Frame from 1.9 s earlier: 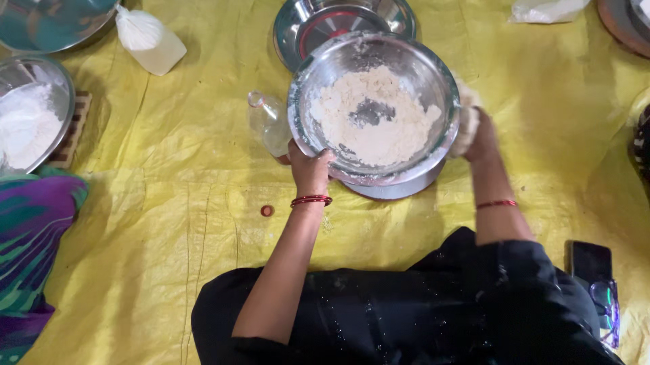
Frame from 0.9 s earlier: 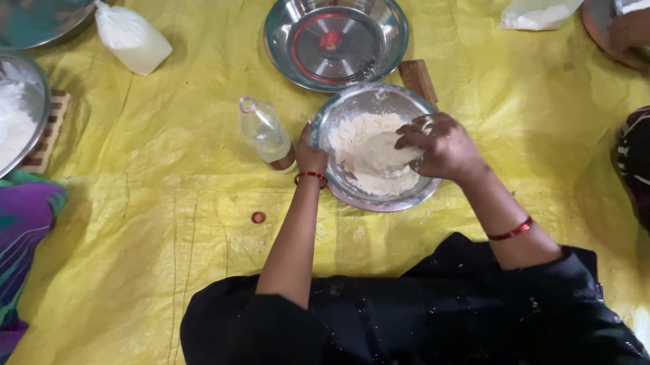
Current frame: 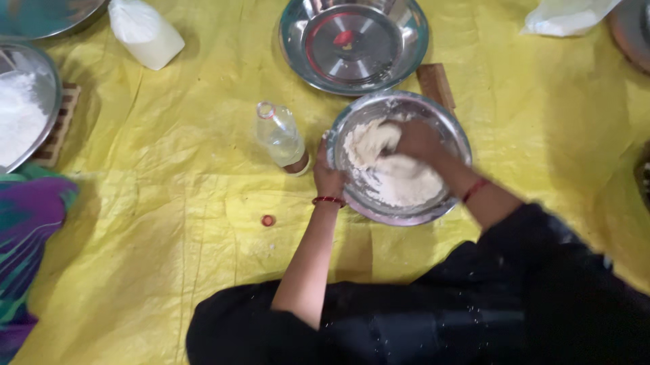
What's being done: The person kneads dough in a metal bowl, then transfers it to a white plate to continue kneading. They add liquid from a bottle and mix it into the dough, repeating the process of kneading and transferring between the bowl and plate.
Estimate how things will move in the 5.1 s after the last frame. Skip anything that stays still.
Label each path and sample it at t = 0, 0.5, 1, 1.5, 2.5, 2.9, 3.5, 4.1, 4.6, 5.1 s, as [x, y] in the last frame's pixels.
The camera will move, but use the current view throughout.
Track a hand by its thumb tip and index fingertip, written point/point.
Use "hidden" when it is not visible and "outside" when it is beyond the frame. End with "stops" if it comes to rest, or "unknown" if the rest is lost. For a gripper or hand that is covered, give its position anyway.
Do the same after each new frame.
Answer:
lump of pale dough: [384, 150] [398, 181] [381, 169] [392, 166] [394, 145] [392, 178] [392, 178] [387, 175] [381, 144] [379, 169]
left hand: [344, 165]/[325, 138] [342, 176]/[326, 140] [345, 172]/[327, 137] [342, 171]/[324, 139] [347, 175]/[327, 144] stops
right hand: [377, 162]/[377, 132] [409, 212]/[388, 158] [379, 183]/[376, 143] [398, 192]/[371, 155] [382, 152]/[385, 122] [373, 132]/[360, 132] [437, 162]/[424, 156] [382, 189]/[375, 137] [375, 151]/[388, 123] [374, 188]/[360, 152]

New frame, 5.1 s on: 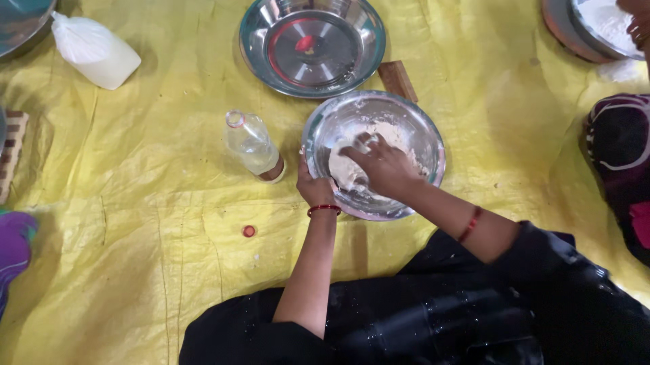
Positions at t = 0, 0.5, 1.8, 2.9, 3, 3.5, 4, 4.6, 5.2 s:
steel mixing bowl with floury crumbs: [373, 154] [375, 156] [502, 187] stops
lump of pale dough: [357, 164] [382, 147] [396, 140] [356, 123] [357, 121] [378, 173] [361, 164] [365, 148] [355, 110]
left hand: [326, 176]/[306, 149] [322, 174]/[306, 146] [418, 216]/[408, 211] [354, 119]/[348, 100] [354, 118]/[347, 102] [366, 194]/[371, 154] [349, 147]/[350, 137] [348, 168]/[356, 136] [339, 92]/[339, 90]
right hand: [355, 182]/[338, 148] [371, 140]/[378, 106] [397, 144]/[419, 115] [359, 118]/[357, 93] [361, 116]/[358, 93] [392, 187]/[389, 150] [378, 147]/[372, 134] [386, 174]/[379, 140] [372, 90]/[366, 80]

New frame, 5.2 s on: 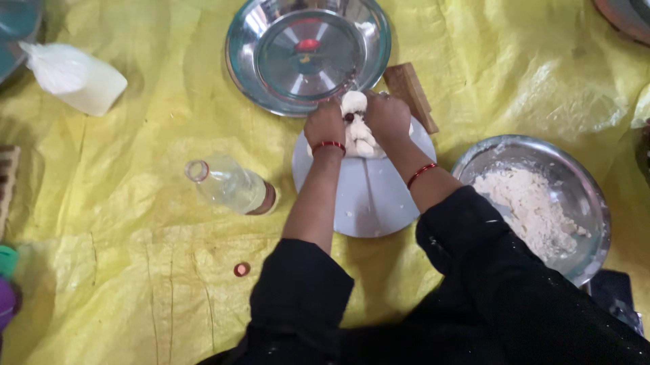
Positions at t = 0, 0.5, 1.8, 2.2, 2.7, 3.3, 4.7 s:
lump of pale dough: [356, 127] [369, 185] [376, 174] [366, 160] stops
left hand: [334, 110]/[336, 107] [338, 215]/[352, 173] [359, 173]/[345, 132] [373, 181]/[347, 135] [375, 165]/[350, 120] [381, 168]/[367, 129] [361, 158]/[351, 135]
right hand: [372, 106]/[365, 94] [396, 206]/[377, 167] [404, 155]/[388, 133] [369, 136]/[367, 132] [393, 163]/[391, 154] [392, 145]/[389, 134] [381, 156]/[380, 156]

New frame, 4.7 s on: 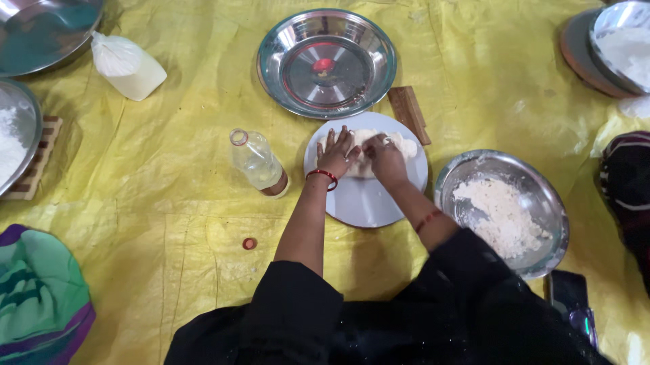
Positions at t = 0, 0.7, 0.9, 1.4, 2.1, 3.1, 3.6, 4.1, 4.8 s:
steel mixing bowl with floury crumbs: [501, 214] [501, 214] [501, 214] [501, 214] [505, 209] [398, 205] [398, 222] stops
left hand: [359, 153]/[352, 134] [379, 128]/[362, 117] [375, 121]/[366, 126] [463, 157]/[446, 140] [489, 191]/[490, 191] [356, 200]/[356, 192] [376, 194]/[371, 185] [404, 173]/[399, 179] [407, 189]/[402, 193]
right hand: [377, 151]/[376, 152] [413, 114]/[371, 104] [411, 126]/[368, 115] [482, 158]/[444, 134] [540, 219]/[564, 214] [444, 219]/[454, 213] [480, 210]/[484, 189] [475, 212]/[427, 172] [494, 220]/[432, 174]

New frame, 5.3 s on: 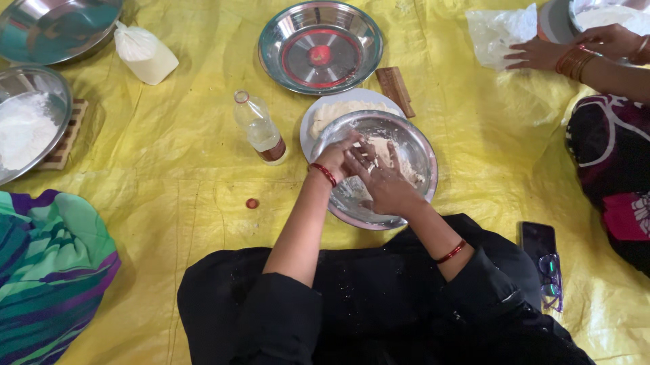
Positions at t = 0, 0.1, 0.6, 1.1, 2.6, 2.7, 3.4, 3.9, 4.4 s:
left hand: [356, 135]/[363, 138] [353, 130]/[359, 136] [381, 159]/[375, 142] [378, 154]/[373, 142] [386, 157]/[382, 155] [382, 154]/[382, 155] [381, 153]/[365, 142] [376, 166]/[379, 155] [363, 152]/[371, 144]
right hand: [361, 206]/[347, 156] [369, 200]/[349, 163] [374, 187]/[357, 171] [364, 183]/[356, 153] [371, 182]/[371, 183] [362, 183]/[363, 183] [374, 186]/[362, 170] [369, 188]/[361, 176] [444, 136]/[408, 111]

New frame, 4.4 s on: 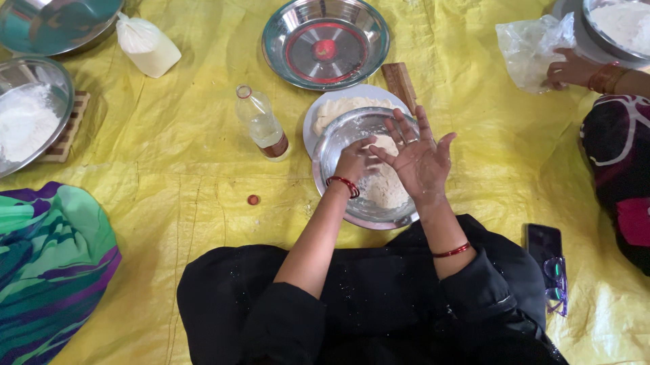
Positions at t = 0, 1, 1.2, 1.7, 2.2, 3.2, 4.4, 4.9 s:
steel mixing bowl with floury crumbs: [377, 167] [377, 167] [377, 167] [377, 167] [377, 167] [366, 163] [367, 166] [359, 168]
left hand: [369, 150]/[377, 141] [358, 139]/[350, 137] [388, 150]/[374, 139] [389, 136]/[395, 143] [375, 145]/[382, 149] [322, 175]/[316, 149] [322, 171]/[315, 149] [392, 192]/[397, 179]
right hand: [453, 135]/[417, 109] [440, 151]/[407, 122] [446, 150]/[413, 119] [376, 157]/[375, 142] [378, 170]/[371, 140] [378, 157]/[388, 145] [365, 184]/[365, 171] [390, 110]/[385, 105]

